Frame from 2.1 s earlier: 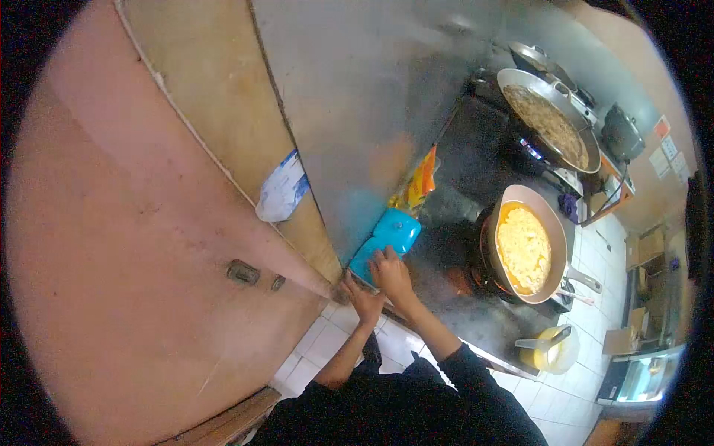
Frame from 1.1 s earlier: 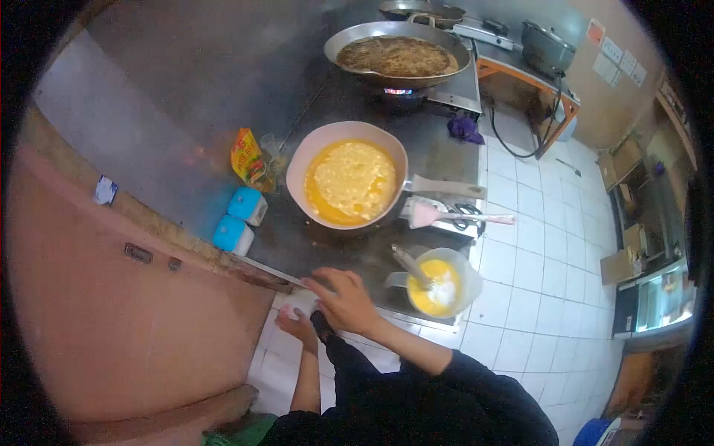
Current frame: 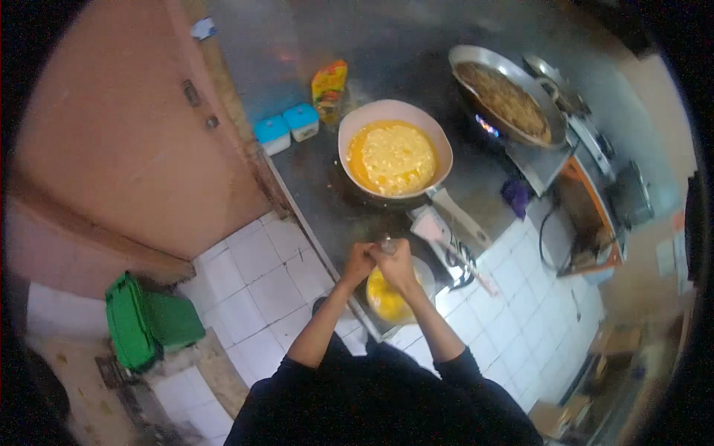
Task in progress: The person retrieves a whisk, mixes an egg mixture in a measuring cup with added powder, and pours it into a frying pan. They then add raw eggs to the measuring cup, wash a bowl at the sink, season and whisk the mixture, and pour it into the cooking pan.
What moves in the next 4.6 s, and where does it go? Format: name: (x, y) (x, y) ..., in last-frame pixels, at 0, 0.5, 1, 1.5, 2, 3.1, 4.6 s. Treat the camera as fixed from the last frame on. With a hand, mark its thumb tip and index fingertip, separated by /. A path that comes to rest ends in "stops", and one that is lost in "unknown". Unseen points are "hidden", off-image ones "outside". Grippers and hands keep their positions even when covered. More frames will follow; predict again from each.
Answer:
clear plastic measuring cup: (398, 291) (402, 293) (402, 294) (398, 286) (399, 286) (390, 285) (381, 290)
metal whisk: (387, 246) (387, 261) (396, 267) (425, 265) (433, 261) (417, 260) (412, 260)
left hand: (384, 251)/(382, 251) (388, 256)/(390, 255) (387, 265)/(384, 263) (366, 269)/(364, 284) (388, 333)/(388, 323) (422, 333)/(423, 331) (377, 335)/(377, 331)
right hand: (370, 246)/(375, 255) (374, 262)/(378, 265) (376, 270)/(383, 278) (402, 244)/(404, 261) (405, 250)/(404, 260) (405, 246)/(408, 266) (399, 240)/(398, 250)

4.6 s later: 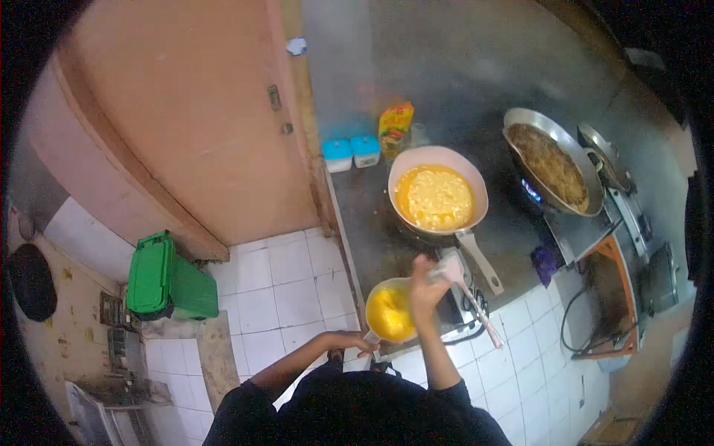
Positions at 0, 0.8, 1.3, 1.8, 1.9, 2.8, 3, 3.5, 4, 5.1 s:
metal whisk: (425, 282) (411, 278) (407, 280) (411, 279) (423, 280) (411, 285) (397, 277) (389, 266) (396, 287) (394, 284)
left hand: (377, 347)/(378, 346) (418, 350)/(407, 358) (377, 356)/(377, 356) (406, 364)/(410, 359) (406, 367)/(413, 359) (365, 310)/(374, 298) (367, 290)/(373, 287) (391, 274)/(394, 280) (392, 282)/(396, 281) (396, 277)/(396, 279)
right hand: (418, 258)/(415, 268) (396, 264)/(401, 281) (394, 263)/(396, 282) (396, 266)/(394, 281) (414, 258)/(411, 272) (394, 268)/(392, 278) (378, 262)/(383, 279) (368, 258)/(372, 267) (381, 250)/(382, 267) (385, 261)/(388, 272)

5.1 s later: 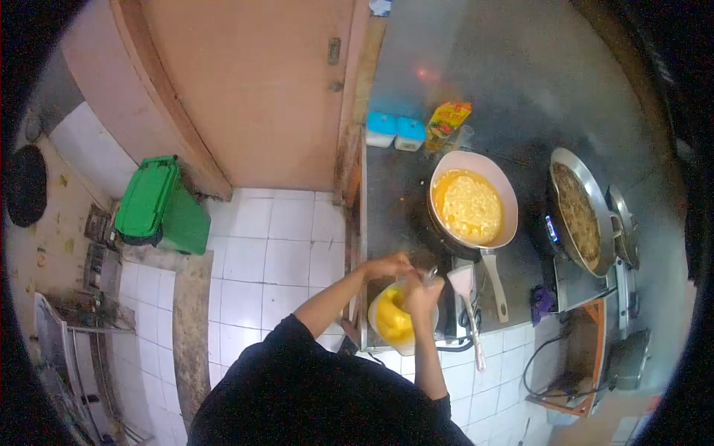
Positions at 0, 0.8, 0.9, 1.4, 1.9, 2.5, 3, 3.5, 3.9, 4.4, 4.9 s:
clear plastic measuring cup: (398, 316) (402, 313) (402, 307) (402, 307) (406, 308) (409, 303) (411, 208) (442, 167) (446, 158) (461, 153) (474, 152)
metal whisk: (418, 285) (425, 273) (441, 287) (441, 280) (505, 339) (477, 317) (526, 217) (567, 215) (567, 224) (571, 228) (567, 236)
left hand: (410, 273)/(408, 275) (405, 274)/(408, 275) (409, 265)/(409, 265) (406, 270)/(406, 273) (404, 264)/(392, 279) (388, 272)/(383, 281) (377, 170)/(365, 189) (444, 129)/(425, 141) (457, 127)/(436, 130) (478, 131)/(459, 126) (493, 143)/(477, 133)
right hand: (418, 259)/(415, 271) (419, 251)/(416, 261) (440, 256)/(430, 273) (435, 254)/(431, 267) (563, 317)/(548, 350) (530, 294)/(515, 317) (584, 202)/(567, 228) (608, 216)/(593, 222) (605, 227)/(591, 229) (609, 234)/(595, 237) (605, 252)/(592, 253)

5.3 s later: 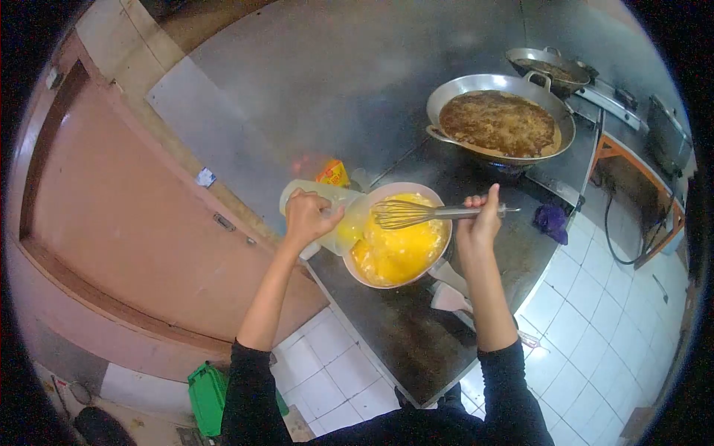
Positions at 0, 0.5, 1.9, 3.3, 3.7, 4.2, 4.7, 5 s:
clear plastic measuring cup: (329, 216) (339, 198) (337, 202) (330, 225) (346, 245) (360, 260) stops
metal whisk: (435, 213) (396, 215) (478, 244) (473, 262) (467, 269) stops
left hand: (341, 210)/(325, 213) (364, 222)/(346, 229) (367, 225)/(349, 233) (346, 266)/(331, 274) (356, 296)/(341, 300) (356, 308)/(342, 308) stops
right hand: (499, 185)/(488, 200) (431, 199)/(420, 212) (546, 239)/(527, 254) (542, 258)/(523, 271) (539, 260)/(518, 274) stops

